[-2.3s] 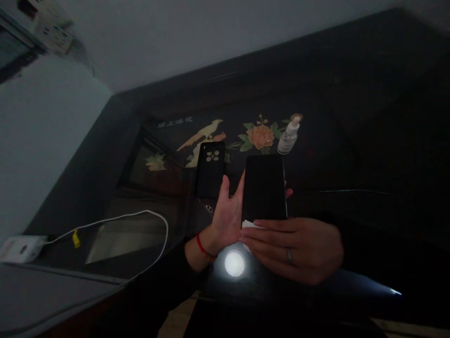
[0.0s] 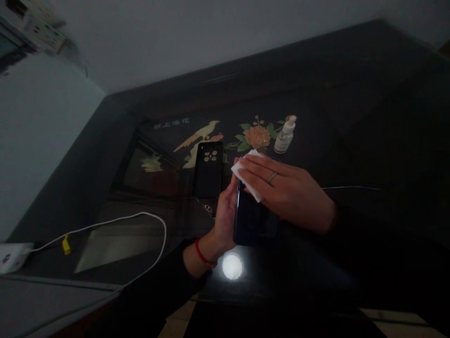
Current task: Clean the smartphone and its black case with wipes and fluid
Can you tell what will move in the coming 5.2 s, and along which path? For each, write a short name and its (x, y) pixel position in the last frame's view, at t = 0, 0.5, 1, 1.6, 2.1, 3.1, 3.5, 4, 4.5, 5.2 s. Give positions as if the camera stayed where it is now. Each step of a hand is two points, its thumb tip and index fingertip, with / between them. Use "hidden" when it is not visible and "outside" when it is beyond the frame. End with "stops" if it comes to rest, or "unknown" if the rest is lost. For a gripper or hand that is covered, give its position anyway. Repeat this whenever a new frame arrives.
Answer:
dark blue smartphone: (256, 207) (256, 199) (254, 197) (256, 193) (253, 193) (246, 189) (248, 188) (243, 187) stops
white wipe: (250, 174) (244, 192) (246, 203) (242, 236) (250, 207) (253, 241) (247, 240) (252, 241) (269, 199) (259, 226)
left hand: (233, 179)/(241, 166) (227, 178)/(239, 166) (227, 176)/(241, 166) (228, 174)/(245, 166) (228, 176)/(242, 165) (222, 172)/(235, 160) (223, 172)/(242, 163) (220, 170)/(232, 159) (224, 174)/(235, 159) (224, 172)/(235, 158)
right hand: (252, 181)/(238, 167) (244, 204)/(230, 192) (250, 220)/(233, 204) (249, 244)/(229, 227) (252, 231)/(235, 216) (260, 256)/(244, 237) (252, 259)/(235, 241) (260, 259)/(245, 243) (274, 218)/(256, 205) (269, 240)/(251, 228)

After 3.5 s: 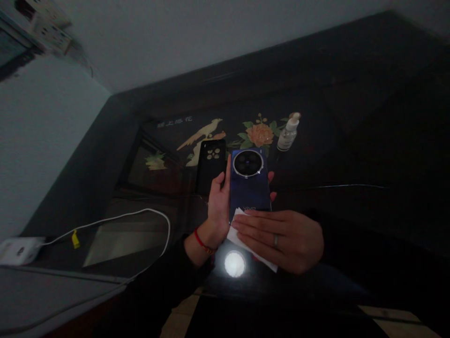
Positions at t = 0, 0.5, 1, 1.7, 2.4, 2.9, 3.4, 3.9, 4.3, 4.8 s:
dark blue smartphone: (250, 188) (245, 186) (246, 190) (245, 187) (250, 190) (249, 190) (262, 208) stops
white wipe: (247, 238) (253, 240) (270, 199) (260, 226) (271, 194) (273, 180) (274, 172) (279, 173) (280, 177) (282, 176)
left hand: (224, 171)/(244, 162) (221, 169)/(234, 158) (226, 173)/(237, 159) (226, 172)/(237, 158) (228, 173)/(232, 155) (229, 174)/(232, 156) (246, 182)/(254, 163) (242, 181)/(249, 161) stops
right hand: (252, 258)/(236, 240) (261, 258)/(245, 242) (274, 218)/(257, 205) (269, 240)/(252, 227) (271, 207)/(260, 199) (279, 188)/(263, 178) (279, 183)/(261, 165) (287, 181)/(267, 169) (285, 184)/(267, 175) (289, 184)/(271, 174)

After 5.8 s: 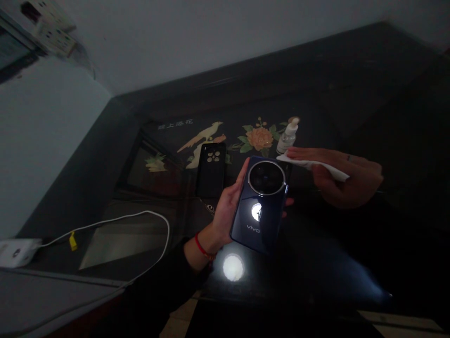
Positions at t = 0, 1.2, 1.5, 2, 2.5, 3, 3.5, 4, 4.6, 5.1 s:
dark blue smartphone: (261, 204) (258, 201) (267, 211) (269, 211) (268, 211) (267, 208) (268, 201) (254, 194) (263, 203) (267, 204)
white wipe: (308, 164) (294, 165) (273, 178) (280, 170) (267, 182) (272, 177) (258, 197) (279, 191) (266, 181) (257, 201)
left hand: (242, 180)/(250, 159) (239, 176)/(248, 160) (245, 179)/(261, 169) (243, 178)/(260, 167) (242, 178)/(265, 170) (239, 176)/(264, 170) (234, 175)/(255, 165) (225, 172)/(241, 158) (235, 175)/(256, 164) (235, 176)/(256, 165)
right hand: (307, 169)/(286, 158) (298, 175)/(280, 160) (281, 188)/(265, 172) (280, 184)/(265, 166) (277, 194)/(259, 176) (276, 196)/(259, 179) (270, 207)/(249, 196) (282, 202)/(268, 190) (270, 197)/(255, 181) (270, 213)/(250, 201)

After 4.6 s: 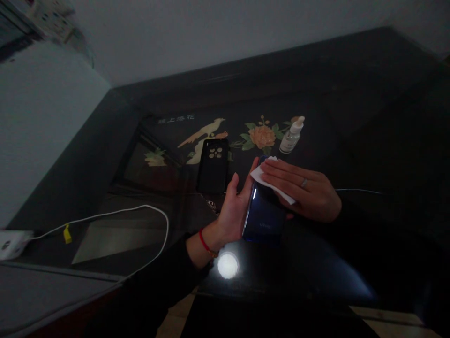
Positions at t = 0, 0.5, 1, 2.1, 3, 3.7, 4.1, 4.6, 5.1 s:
white wipe: (271, 179) (261, 199) (253, 216) (310, 158) (287, 180) (285, 174) (286, 175) (272, 197) (281, 176)
left hand: (238, 172)/(260, 162) (238, 174)/(259, 164) (236, 171)/(257, 162) (245, 173)/(259, 158) (235, 171)/(249, 156) (236, 171)/(250, 157) (239, 172)/(252, 157) stops
right hand: (273, 196)/(259, 179) (273, 211)/(254, 199) (266, 225)/(245, 216) (307, 167)/(291, 149) (295, 196)/(279, 184) (287, 191)/(275, 173) (287, 195)/(273, 177) (280, 216)/(267, 203) (281, 197)/(267, 182)

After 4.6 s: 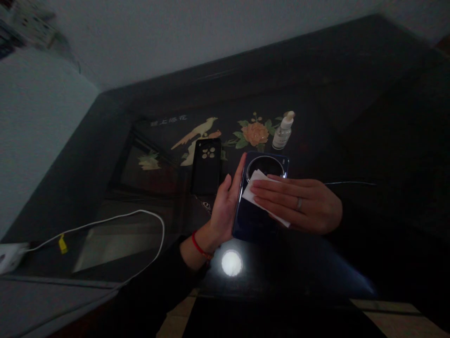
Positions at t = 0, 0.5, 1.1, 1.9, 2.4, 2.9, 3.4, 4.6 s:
dark blue smartphone: (260, 197) (259, 198) (261, 200) (256, 192) (254, 190) (258, 192) hidden (254, 190)
white wipe: (263, 195) (270, 174) (271, 172) (311, 169) (304, 169) (285, 170) (255, 171) (273, 180)
left hand: (231, 172)/(245, 156) (232, 173)/(245, 156) (235, 176)/(247, 156) (228, 174)/(264, 164) (227, 172)/(260, 161) (232, 176)/(245, 157) unknown
right hand: (272, 214)/(257, 202) (272, 195)/(256, 181) (275, 191)/(260, 175) (318, 190)/(305, 166) (310, 189)/(297, 167) (291, 190)/(276, 171) (258, 191)/(242, 173) (277, 197)/(262, 185)

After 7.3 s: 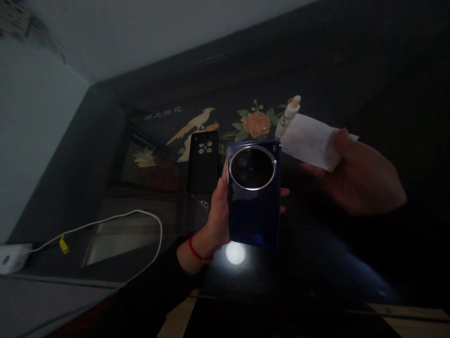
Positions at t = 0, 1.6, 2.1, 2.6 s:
white wipe: (313, 142) (281, 178) (307, 158) (299, 155)
right hand: (336, 131)/(318, 129) (284, 201)/(263, 183) (308, 179)/(292, 155) (301, 163)/(290, 148)

